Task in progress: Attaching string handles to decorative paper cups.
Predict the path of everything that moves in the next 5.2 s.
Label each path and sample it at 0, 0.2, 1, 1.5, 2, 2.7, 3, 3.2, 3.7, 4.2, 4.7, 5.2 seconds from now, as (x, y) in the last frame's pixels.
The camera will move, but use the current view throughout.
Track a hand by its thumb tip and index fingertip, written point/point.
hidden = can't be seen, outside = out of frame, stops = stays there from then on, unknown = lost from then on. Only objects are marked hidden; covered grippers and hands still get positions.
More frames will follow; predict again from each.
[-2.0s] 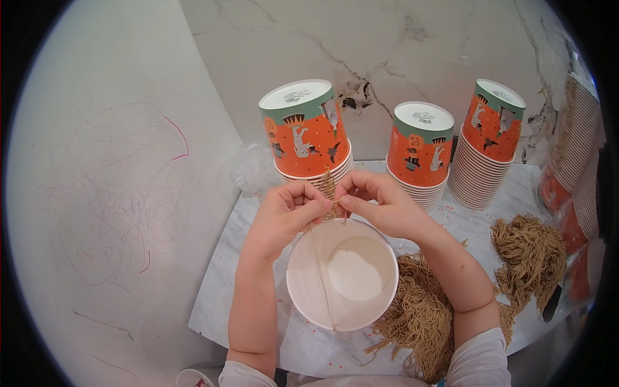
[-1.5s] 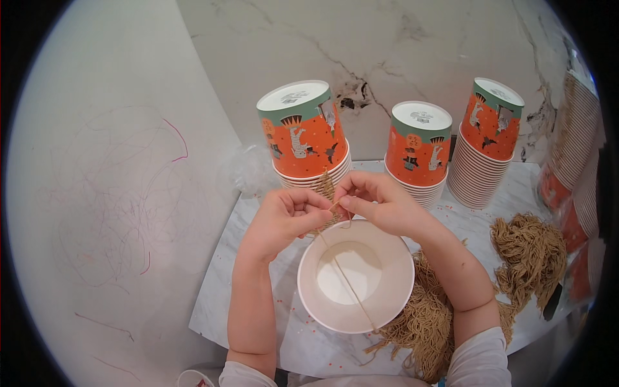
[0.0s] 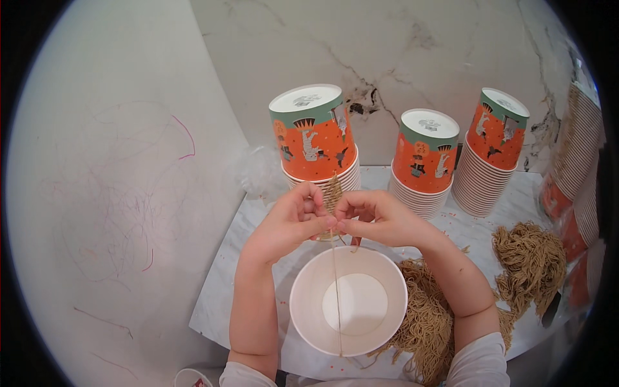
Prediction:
orange and green paper cup: (348, 300) (348, 300) (348, 287) (349, 289) (348, 290) (346, 287) (346, 288) (346, 293) (345, 296) (344, 293) (344, 287) (342, 284)
piece of tan twine: (336, 281) (334, 279) (321, 274) (326, 271) (330, 273) (339, 274) (333, 274) (337, 274) (332, 276) (331, 274) (330, 271) (324, 271)
left hand: (334, 221)/(321, 206) (334, 223)/(321, 207) (312, 216)/(297, 205) (313, 211)/(307, 204) (321, 213)/(321, 209) (339, 237)/(333, 235) (337, 237)/(329, 233) (335, 237)/(329, 232) (333, 233)/(331, 226) (332, 230)/(329, 223) (331, 228)/(329, 221) (319, 222)/(314, 215)
right hand: (339, 226)/(340, 226) (340, 229)/(341, 226) (350, 228)/(350, 230) (347, 235)/(337, 238) (346, 233)/(343, 235) (347, 229)/(341, 233) (347, 236)/(340, 236) (346, 239)/(341, 239) (342, 236)/(339, 241) (342, 233)/(335, 236) (338, 229)/(335, 231) (339, 230)/(332, 230)

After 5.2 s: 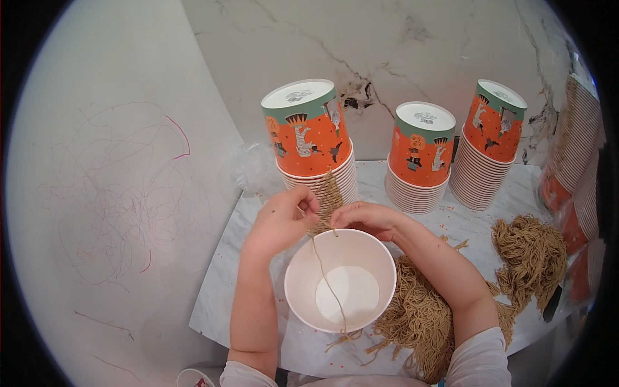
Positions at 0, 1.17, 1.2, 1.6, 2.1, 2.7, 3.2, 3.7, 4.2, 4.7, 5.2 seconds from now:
orange and green paper cup: (340, 281) (339, 286) (339, 285) (334, 281) (351, 253) (265, 173) (236, 91) (287, 109) (297, 123) stops
left hand: (315, 218)/(311, 211) (317, 220)/(312, 214) (316, 220)/(312, 213) (340, 243)/(342, 237) (273, 245)/(316, 197) (221, 157)/(245, 136) (190, 167)/(218, 141) (203, 168)/(242, 142) (235, 179)/(246, 176) (255, 169)/(265, 162) (262, 168)/(279, 161)
right hand: (336, 225)/(329, 225) (363, 227)/(352, 224) (372, 230)/(360, 224) (392, 279)/(378, 277) (388, 180)/(380, 187) (324, 249)/(375, 73) (256, 99)/(279, 27) (292, 100)/(322, 60) (300, 116)/(331, 77) (301, 121)/(334, 79) (301, 121)/(334, 80)

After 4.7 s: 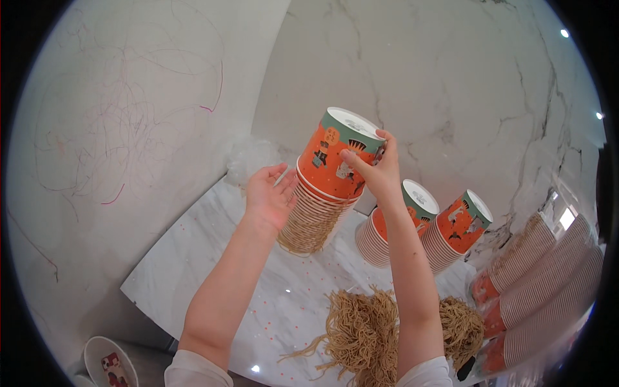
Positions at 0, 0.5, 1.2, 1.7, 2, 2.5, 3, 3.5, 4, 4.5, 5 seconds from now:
orange and green paper cup: (414, 206) (414, 206) (414, 206) (414, 206) (403, 213) (401, 216) (404, 213) (422, 200) (429, 196) (419, 227) (405, 213)
left hand: (277, 167)/(284, 165) (283, 168)/(292, 170) (294, 165)/(303, 162) (285, 167)/(290, 171) (304, 186)/(292, 169) (291, 208)/(292, 208) (301, 217)/(295, 215) (329, 231)/(314, 231) (392, 238)/(387, 210) (390, 258)/(396, 226) (388, 235)/(389, 211)
right hand: (343, 152)/(377, 135) (342, 152)/(376, 135) (339, 160)/(377, 136) (380, 173)/(405, 150) (416, 201)/(428, 190) (415, 210)/(420, 206) (420, 206)/(426, 201) (443, 197)/(448, 194) (476, 220)/(484, 212) (474, 216)/(458, 204) (435, 232)/(448, 214)

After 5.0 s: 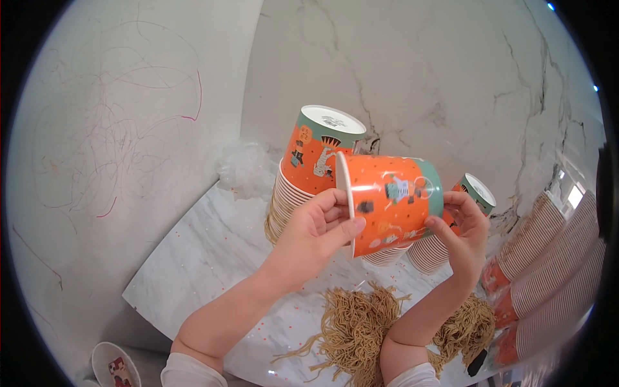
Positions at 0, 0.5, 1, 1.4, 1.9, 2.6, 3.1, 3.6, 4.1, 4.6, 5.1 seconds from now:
orange and green paper cup: (389, 203) (399, 222) (386, 214) (389, 216) (371, 222) (370, 224) (364, 244) (318, 260) (314, 247) (318, 246) (313, 249)
piece of tan twine: hidden hidden hidden hidden hidden hidden hidden (411, 276) (457, 175) (328, 256) (324, 264)
left hand: (366, 228)/(368, 203) (379, 246)/(385, 217) (360, 220)/(361, 194) (370, 242)/(374, 207) (338, 203)/(342, 196) (353, 228)/(353, 210) (341, 243)/(346, 237) (294, 274)/(295, 265) (287, 253)/(287, 243) (296, 263)/(300, 253) (309, 284)/(310, 267)
right hand: (427, 221)/(440, 201) (442, 209)/(451, 196) (428, 231)/(443, 198) (434, 219)/(441, 196) (412, 247)/(422, 219) (369, 307)/(376, 304) (368, 300)/(373, 297) (420, 248)/(418, 251) (492, 122)/(483, 122) (350, 255)/(352, 252) (334, 263)/(338, 257)

